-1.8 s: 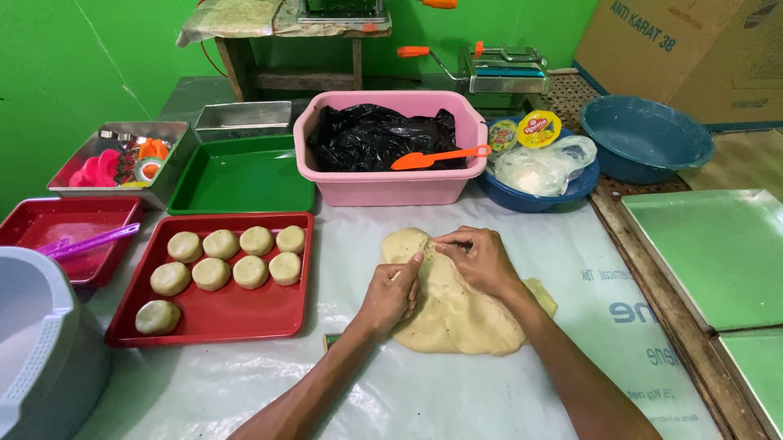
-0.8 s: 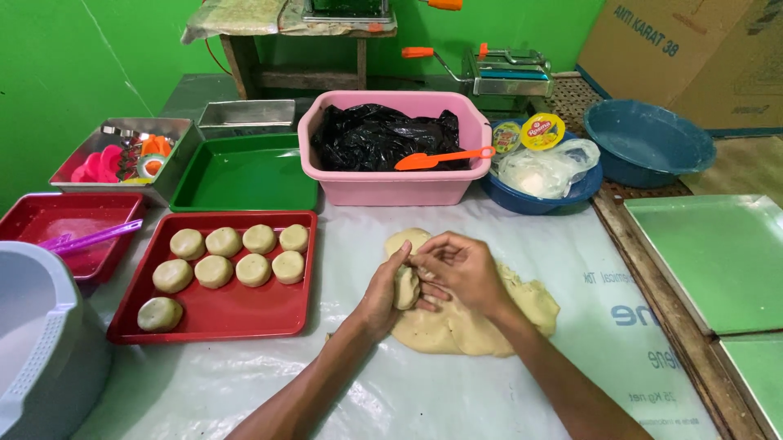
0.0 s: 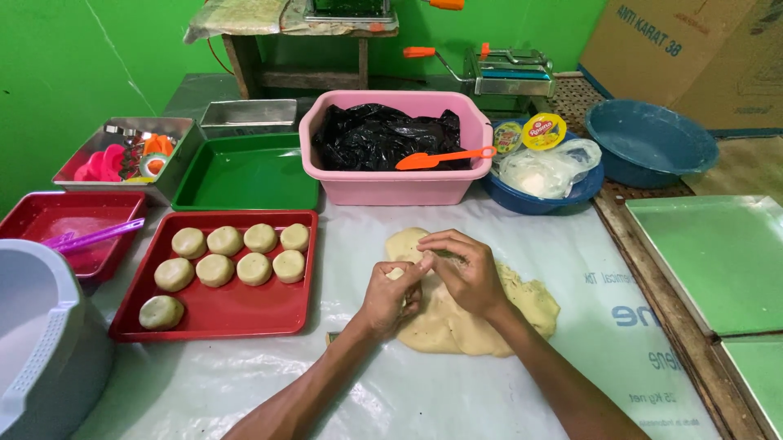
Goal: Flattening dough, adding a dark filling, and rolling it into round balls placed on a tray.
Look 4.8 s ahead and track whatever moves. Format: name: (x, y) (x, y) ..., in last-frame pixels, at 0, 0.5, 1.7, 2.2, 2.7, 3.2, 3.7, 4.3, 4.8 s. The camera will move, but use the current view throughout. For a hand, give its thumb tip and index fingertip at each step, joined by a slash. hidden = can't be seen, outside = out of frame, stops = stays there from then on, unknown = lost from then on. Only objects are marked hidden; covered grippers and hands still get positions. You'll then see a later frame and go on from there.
small piece of dough: (398, 276) (407, 276) (414, 280) (411, 273) stops
left hand: (428, 258)/(413, 295) (440, 277)/(440, 257) (426, 273)/(423, 297) (417, 269)/(421, 289) (433, 272)/(425, 294) (437, 273)/(421, 298) (418, 266)/(422, 290) (418, 267)/(421, 295) (420, 268)/(419, 296)
right hand: (426, 256)/(418, 254) (442, 239)/(429, 244) (415, 274)/(410, 263) (410, 272)/(406, 266) (418, 260)/(411, 258) (438, 236)/(432, 234) (448, 250)/(441, 244) (436, 254)/(448, 252) (425, 252)/(448, 246)

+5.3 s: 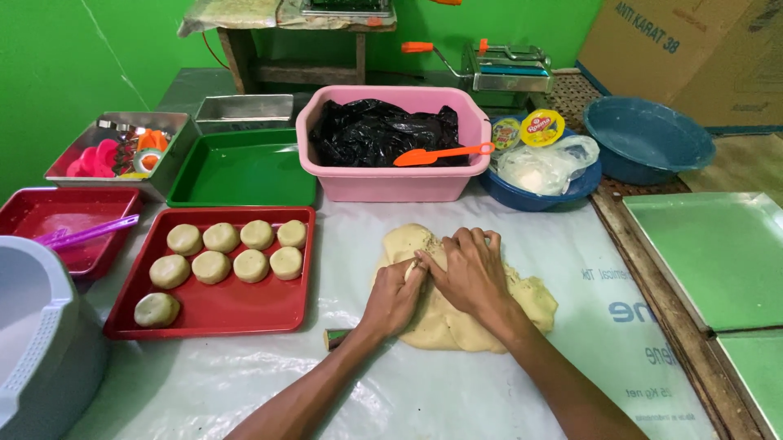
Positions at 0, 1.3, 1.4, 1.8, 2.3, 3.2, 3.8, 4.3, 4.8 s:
right hand: (420, 256)/(445, 243) (434, 243)/(454, 261) (434, 241)/(453, 259) (437, 233)/(455, 260) (432, 235)/(450, 250) (450, 222)/(469, 252) (455, 219)/(470, 251) (465, 223)/(462, 240) (461, 224)/(459, 239)

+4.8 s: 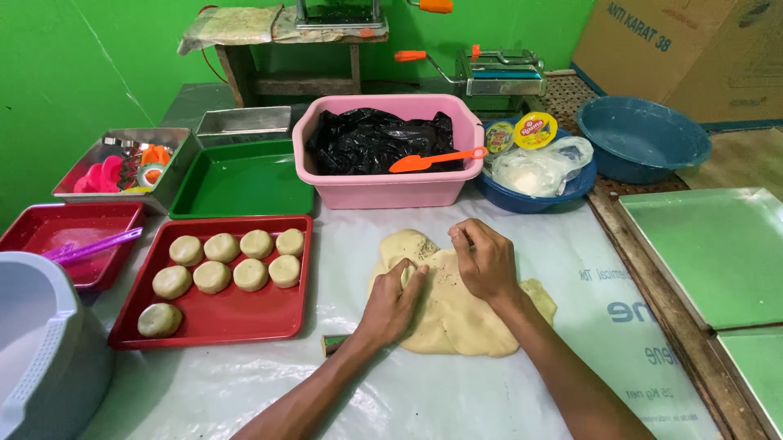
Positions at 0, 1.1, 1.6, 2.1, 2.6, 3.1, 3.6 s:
left hand: (427, 270)/(420, 288) (418, 268)/(424, 295) (430, 270)/(426, 288) (405, 249)/(421, 277) (386, 242)/(444, 261) (406, 247)/(430, 254) (388, 236)/(423, 240)
right hand: (454, 227)/(453, 242) (448, 233)/(450, 242) (449, 232)/(451, 242) (449, 246)/(442, 246) (422, 259)/(421, 272) (466, 232)/(460, 285) (401, 300)/(389, 250)

